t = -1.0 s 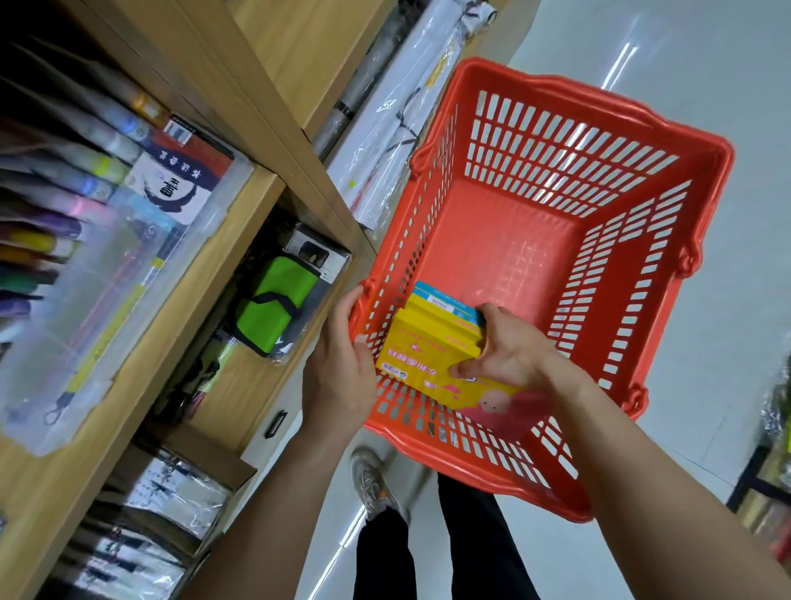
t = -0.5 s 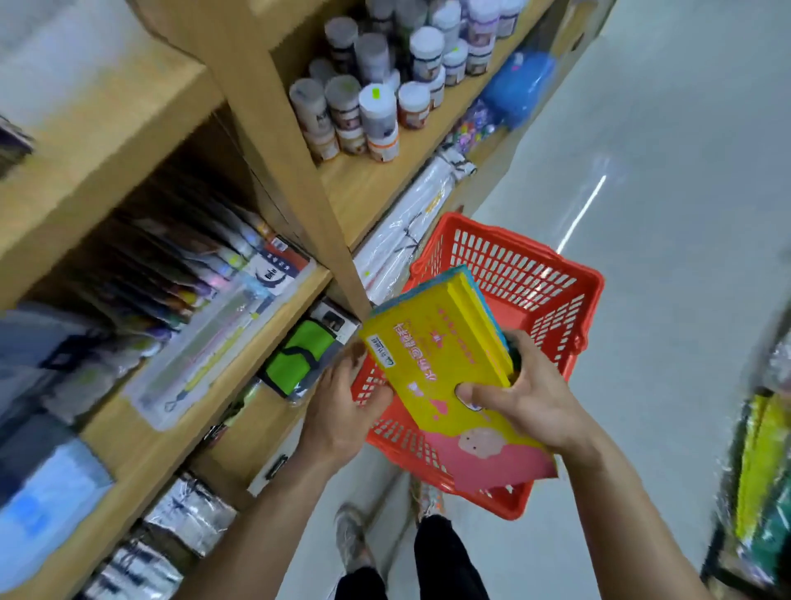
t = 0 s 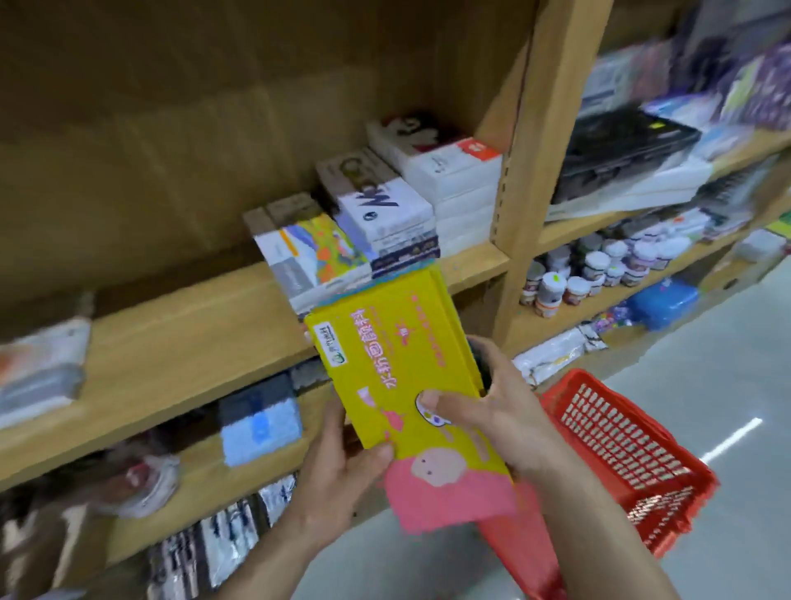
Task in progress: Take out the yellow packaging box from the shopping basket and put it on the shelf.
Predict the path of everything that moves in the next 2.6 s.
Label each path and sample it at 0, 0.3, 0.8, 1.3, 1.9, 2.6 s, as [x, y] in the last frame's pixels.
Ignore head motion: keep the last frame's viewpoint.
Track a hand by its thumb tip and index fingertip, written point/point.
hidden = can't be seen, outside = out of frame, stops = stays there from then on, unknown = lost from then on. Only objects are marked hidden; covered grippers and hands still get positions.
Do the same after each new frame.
stack of yellow-pink and blue packaging boxes: [410, 393] [200, 380] [145, 333] [129, 332] [212, 266] [215, 267]
left hand: [390, 435]/[369, 386] [185, 417]/[174, 370] [90, 335]/[126, 346] [140, 384]/[97, 334] [213, 299]/[186, 269] [224, 335]/[173, 289]
right hand: [422, 406]/[442, 340] [194, 367]/[199, 341] [116, 288]/[163, 306] [220, 325]/[230, 310] [305, 294]/[311, 248] [317, 301]/[322, 251]

